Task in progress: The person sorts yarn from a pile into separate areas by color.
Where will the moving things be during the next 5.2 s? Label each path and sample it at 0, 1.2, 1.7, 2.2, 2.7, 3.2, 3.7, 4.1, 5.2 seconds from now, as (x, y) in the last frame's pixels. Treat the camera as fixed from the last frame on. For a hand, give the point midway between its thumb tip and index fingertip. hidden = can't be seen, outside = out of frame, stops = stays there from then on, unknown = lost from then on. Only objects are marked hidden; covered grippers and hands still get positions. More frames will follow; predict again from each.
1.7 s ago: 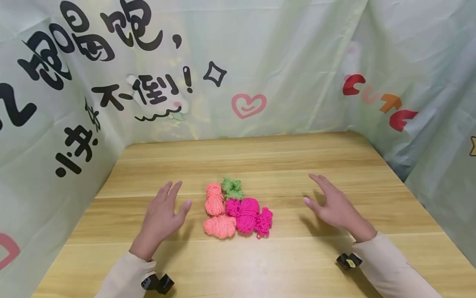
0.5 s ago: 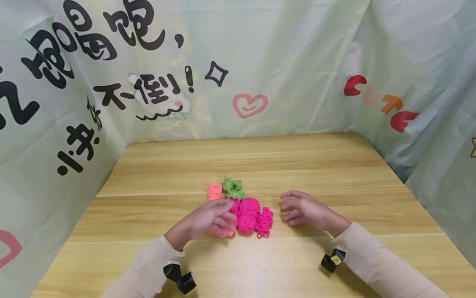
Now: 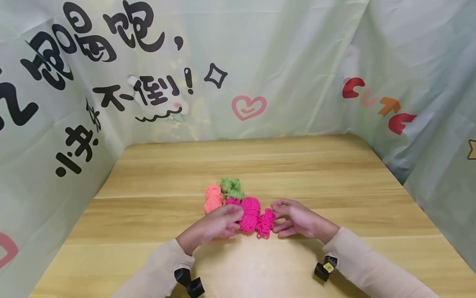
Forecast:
small loose magenta yarn bundle: (266, 223) (271, 217) (270, 218) (272, 216) (275, 211) (278, 207) (279, 205) (282, 200) (287, 187)
left hand: (247, 212) (258, 208) (256, 209) (255, 209) (257, 209) (259, 209) (258, 210) (258, 211) (262, 209)
right hand: (276, 209) (271, 212) (270, 214) (274, 210) (277, 205) (279, 201) (281, 199) (284, 195) (290, 181)

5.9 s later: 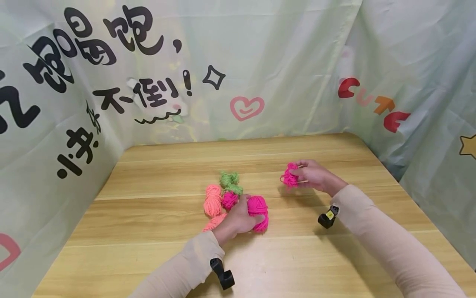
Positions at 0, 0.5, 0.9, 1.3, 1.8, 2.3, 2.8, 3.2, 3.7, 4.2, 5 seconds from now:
small loose magenta yarn bundle: (290, 175) (293, 171) (294, 168) (297, 166) (301, 165) (306, 165) (309, 164) stops
large magenta yarn skein: (258, 214) (258, 213) (258, 213) (259, 214) (259, 214) (259, 214) (259, 214) (260, 214) (263, 210) (264, 198) (269, 187)
left hand: (261, 208) (263, 209) (262, 209) (262, 209) (262, 210) (262, 209) (262, 209) (262, 208) (265, 204) (267, 192) (272, 180)
right hand: (294, 171) (297, 166) (297, 163) (300, 161) (305, 160) (309, 160) (314, 160) stops

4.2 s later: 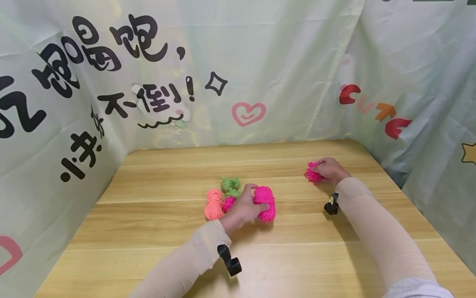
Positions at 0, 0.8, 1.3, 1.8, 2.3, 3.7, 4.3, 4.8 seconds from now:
large magenta yarn skein: (265, 204) (270, 192) (274, 187) (280, 186) (283, 181) (296, 178) (300, 175) (301, 176)
left hand: (268, 197) (273, 186) (276, 181) (282, 179) (285, 176) (300, 180) (307, 179) (301, 175)

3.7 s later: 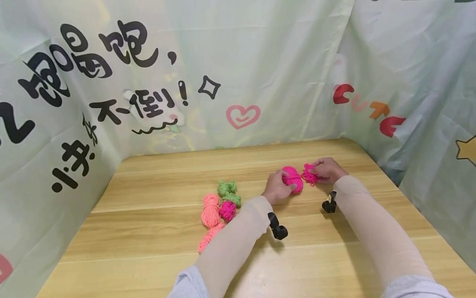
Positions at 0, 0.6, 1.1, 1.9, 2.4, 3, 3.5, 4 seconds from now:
left hand: (297, 182) (303, 181) (297, 176) (274, 170) (255, 174) (237, 184) (217, 189) (199, 195)
right hand: (315, 170) (316, 168) (319, 167) (312, 154) (300, 158) (276, 173) (259, 188) (245, 202)

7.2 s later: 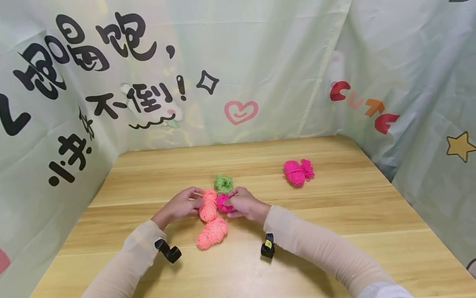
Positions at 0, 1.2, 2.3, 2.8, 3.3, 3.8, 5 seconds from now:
small round magenta yarn bundle: (224, 203) (233, 191) (249, 180) (254, 177) (260, 175) (264, 175) (272, 171)
right hand: (229, 202) (237, 188) (253, 178) (259, 174) (265, 173) (270, 172) (279, 171)

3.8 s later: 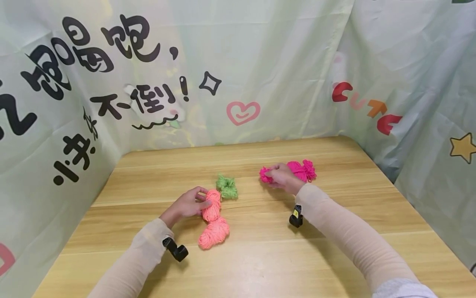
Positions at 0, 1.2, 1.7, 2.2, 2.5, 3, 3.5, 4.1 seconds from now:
small round magenta yarn bundle: (266, 175) (274, 172) (276, 172) (277, 173) stops
left hand: (213, 199) (213, 199) (213, 200) (213, 200) (213, 200) (212, 201) (212, 201) (210, 190)
right hand: (271, 173) (281, 172) (281, 173) (282, 173) (283, 172) (287, 166) (279, 161) (265, 167)

